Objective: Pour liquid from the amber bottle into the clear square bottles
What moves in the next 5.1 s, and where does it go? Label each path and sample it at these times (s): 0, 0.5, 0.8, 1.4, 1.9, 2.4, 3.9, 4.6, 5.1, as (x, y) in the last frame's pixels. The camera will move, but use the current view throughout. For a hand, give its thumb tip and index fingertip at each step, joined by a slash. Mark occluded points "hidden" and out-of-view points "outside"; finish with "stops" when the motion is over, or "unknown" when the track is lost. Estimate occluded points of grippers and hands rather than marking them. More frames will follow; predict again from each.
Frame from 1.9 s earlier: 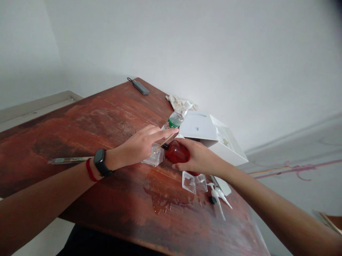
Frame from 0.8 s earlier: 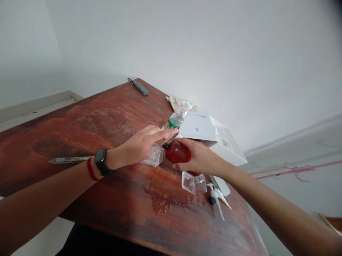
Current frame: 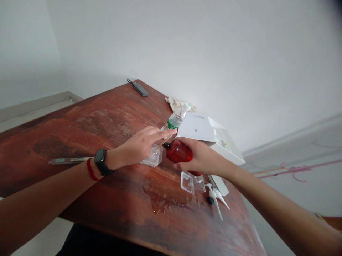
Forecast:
amber plastic bottle: (184, 156) (185, 156) (185, 156) (188, 156) (202, 156) (203, 156) (196, 149) stops
wooden chopstick: (165, 142) (165, 142) (165, 142) (164, 140) (170, 142) (171, 144) (167, 140) stops
left hand: (158, 140)/(175, 132) (157, 140)/(175, 133) (158, 140)/(176, 133) (162, 144)/(176, 130) (172, 143)/(177, 139) (171, 146)/(177, 144) (176, 131)/(177, 134) (174, 129)/(178, 132) (176, 132)/(177, 134)
right hand: (175, 165)/(171, 145) (176, 165)/(171, 145) (175, 165)/(172, 146) (178, 164)/(175, 143) (192, 165)/(186, 143) (196, 165)/(188, 144) (187, 157)/(182, 138) (185, 158)/(179, 136) (185, 159)/(179, 137)

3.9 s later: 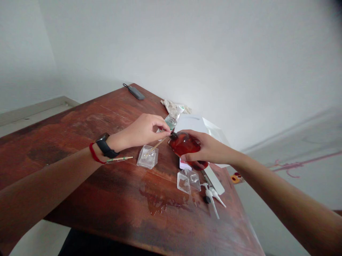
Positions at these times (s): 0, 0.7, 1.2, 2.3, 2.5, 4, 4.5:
left hand: (169, 133)/(170, 136) (167, 131)/(171, 134) (169, 133)/(170, 136) (156, 128)/(171, 135) (157, 129)/(171, 135) (153, 129)/(170, 134) (153, 130)/(170, 135)

